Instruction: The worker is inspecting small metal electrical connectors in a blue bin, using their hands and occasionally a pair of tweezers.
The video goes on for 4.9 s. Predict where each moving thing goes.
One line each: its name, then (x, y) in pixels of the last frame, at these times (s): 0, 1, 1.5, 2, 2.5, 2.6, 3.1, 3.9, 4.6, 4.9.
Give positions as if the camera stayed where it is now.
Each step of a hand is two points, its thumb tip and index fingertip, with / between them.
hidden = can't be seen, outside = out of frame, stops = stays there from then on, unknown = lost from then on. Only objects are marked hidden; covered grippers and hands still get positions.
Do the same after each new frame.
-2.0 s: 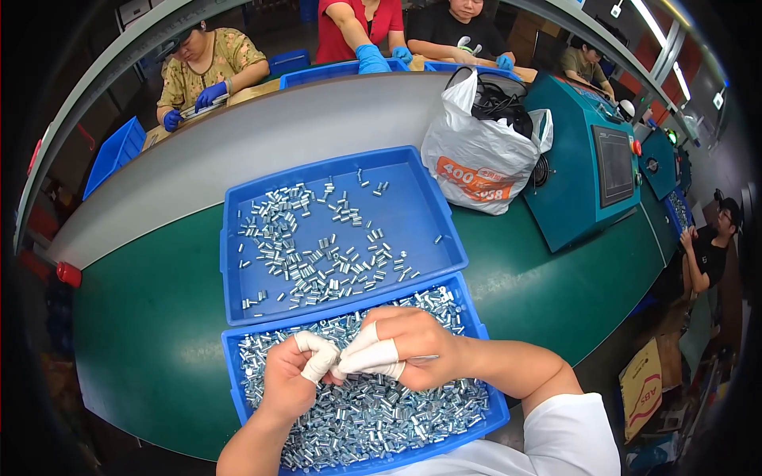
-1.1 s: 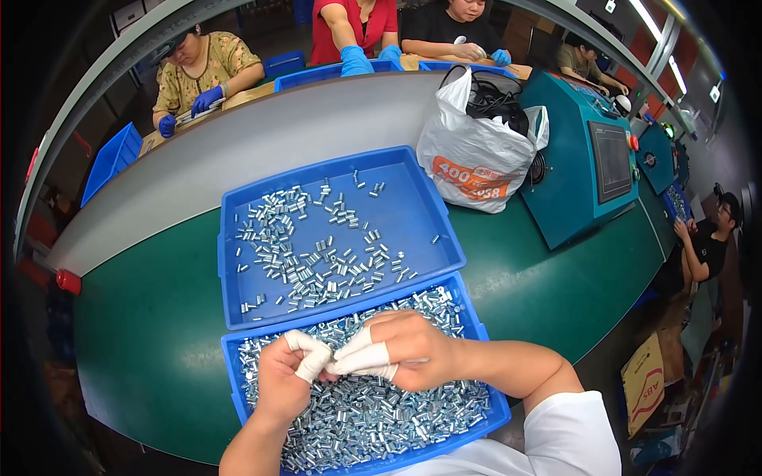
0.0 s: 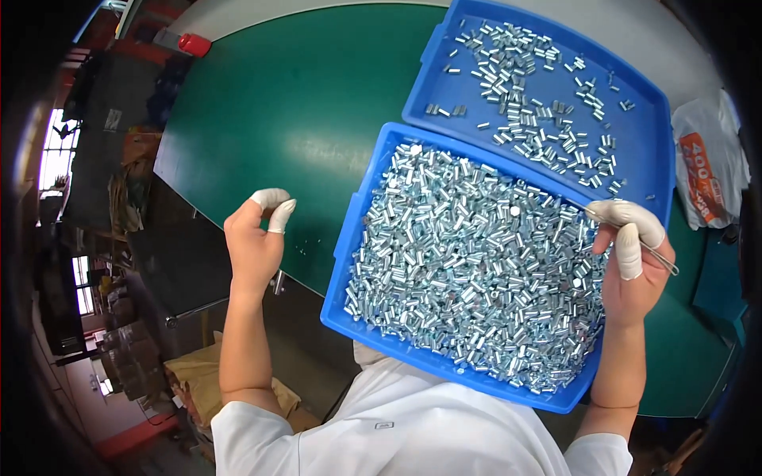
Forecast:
thin metal pick tool with looped end: (635, 239) (649, 239) (676, 283) (660, 290) (643, 295) stops
small silver cylindrical connector: (292, 200) (342, 193) hidden hidden hidden hidden hidden hidden hidden hidden
small bunch of silver connectors: hidden hidden hidden hidden hidden hidden (575, 274) (534, 280) (528, 286) (526, 261)
left hand: (289, 200)/(283, 194) (336, 182)/(339, 177) (469, 137)/(481, 115) (489, 265)/(515, 194) (459, 232)/(479, 213) (457, 232)/(478, 213) (453, 234)/(471, 219) (445, 225)/(459, 210) (431, 223)/(446, 217) (503, 254)/(515, 241)
right hand: (626, 230)/(612, 204) (637, 225)/(610, 225) (662, 285)/(661, 272) (624, 295)/(641, 262) (564, 271)/(576, 256) (566, 271)/(577, 259) (568, 276)/(575, 266) (528, 297)/(531, 270) (526, 299)/(530, 279) (533, 279)/(535, 254)

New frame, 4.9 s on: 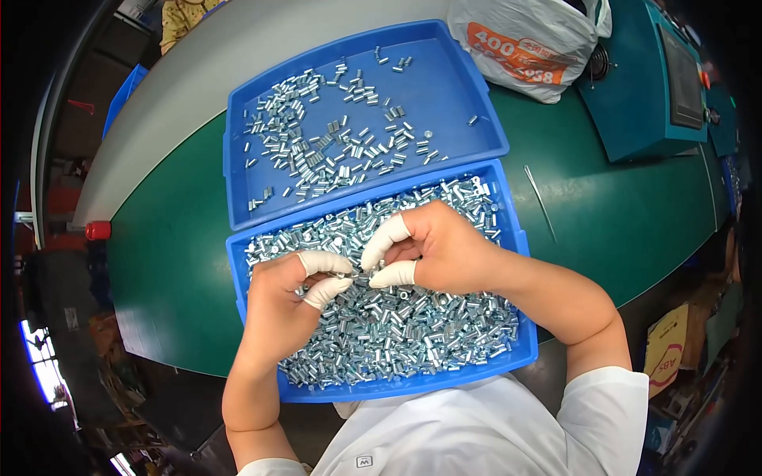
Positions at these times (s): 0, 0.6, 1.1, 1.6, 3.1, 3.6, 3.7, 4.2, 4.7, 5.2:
small bunch of silver connectors: (363, 274) (376, 269) (386, 291) (393, 301) (391, 305) stops
small silver cylindrical connector: (348, 275) (358, 271) (371, 295) (377, 306) (374, 310) stops
left hand: (342, 281)/(343, 266) (365, 283)/(366, 257) (374, 297)/(371, 281) (383, 316)/(379, 293) (377, 317)/(377, 291) (380, 322)/(371, 298) (380, 323)/(371, 299) (378, 319)/(377, 293) stops
right hand: (378, 283)/(366, 264) (381, 281)/(377, 263) (390, 299)/(387, 284) (398, 306)/(392, 288) stops

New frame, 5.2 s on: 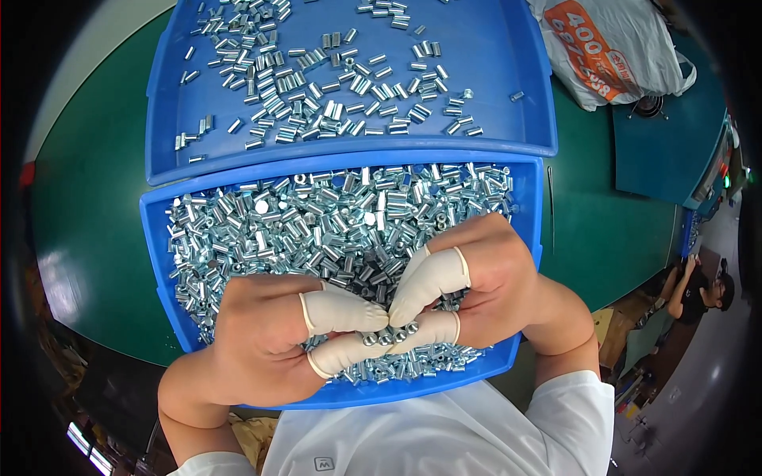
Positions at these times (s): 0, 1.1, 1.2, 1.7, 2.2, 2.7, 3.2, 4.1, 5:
thin metal pick tool with looped end: (551, 208) (551, 208) (551, 208) (551, 208) (551, 208) (560, 213) (614, 246) (481, 171) (580, 303)
small bunch of silver connectors: (395, 336) (385, 308) (385, 304) (419, 129) hidden hidden hidden hidden hidden
small silver cylindrical connector: (369, 339) (360, 309) (360, 305) (348, 206) (258, 23) (251, 13) (253, 6) (238, 42) (302, 236)
left hand: (373, 345)/(377, 319) (374, 324)/(371, 295) (374, 323)/(370, 293) (357, 213)/(347, 196) (255, 28)/(255, 14) (229, 15)/(228, 8) (241, 9)/outside (219, 40)/(221, 31) (316, 238)/(301, 217)

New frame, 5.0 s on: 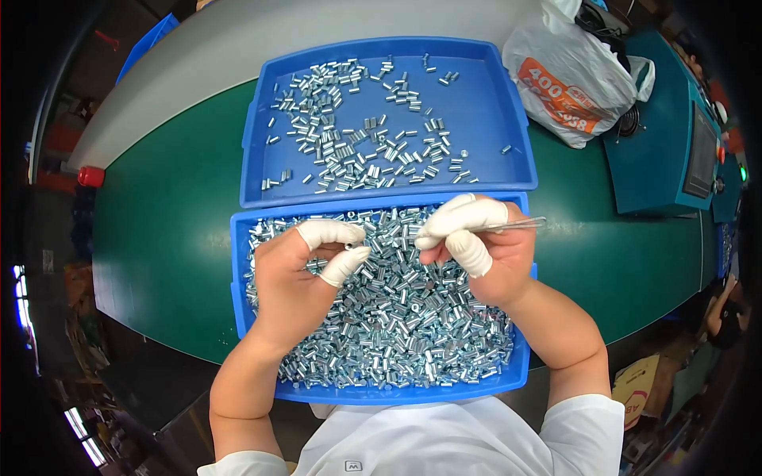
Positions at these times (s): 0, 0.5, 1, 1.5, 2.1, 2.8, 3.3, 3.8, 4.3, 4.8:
thin metal pick tool with looped end: (479, 231) (450, 256) (461, 265) (458, 273) (442, 292) (449, 268) (450, 248) (444, 244) (385, 249) (361, 253)
small silver cylindrical connector: (350, 246) (362, 264) (367, 281) (369, 281) (375, 276) (376, 269) (370, 255) (378, 246) (244, 242) (211, 318)
left hand: (359, 250)/(350, 232) (372, 268)/(365, 248) (388, 298)/(373, 264) (388, 299)/(377, 263) (380, 283)/(376, 257) (377, 275)/(375, 251) (364, 258)/(369, 241) (364, 253)/(366, 241) (232, 256)/(233, 240) (205, 316)/(201, 315)
right hand: (451, 234)/(433, 228) (426, 280)/(418, 268) (431, 298)/(426, 277) (422, 300)/(413, 276) (403, 295)/(393, 275) (408, 274)/(395, 268) (413, 255)/(395, 249) (412, 252)/(398, 252) (464, 212)/(436, 212) (466, 209)/(437, 208)

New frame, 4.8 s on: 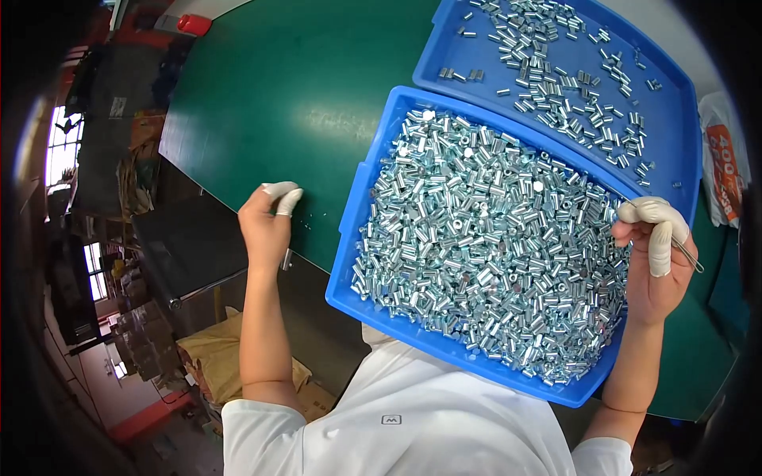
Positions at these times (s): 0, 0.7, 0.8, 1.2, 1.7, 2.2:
thin metal pick tool with looped end: (661, 234) (662, 235) (660, 235) (660, 238) (655, 219) (656, 218)
small silver cylindrical connector: (299, 193) (291, 202) (264, 206) (308, 212) (470, 325) (467, 335)
left hand: (293, 188)/(287, 186) (281, 200)/(279, 200) (272, 201)/(270, 200) (300, 221)/(289, 214) (468, 322)/(473, 308) (465, 337)/(468, 319)
right hand: (665, 227)/(640, 207) (663, 229)/(639, 209) (662, 227)/(639, 206) (658, 230)/(633, 211) (660, 221)/(630, 195) (666, 221)/(634, 194)

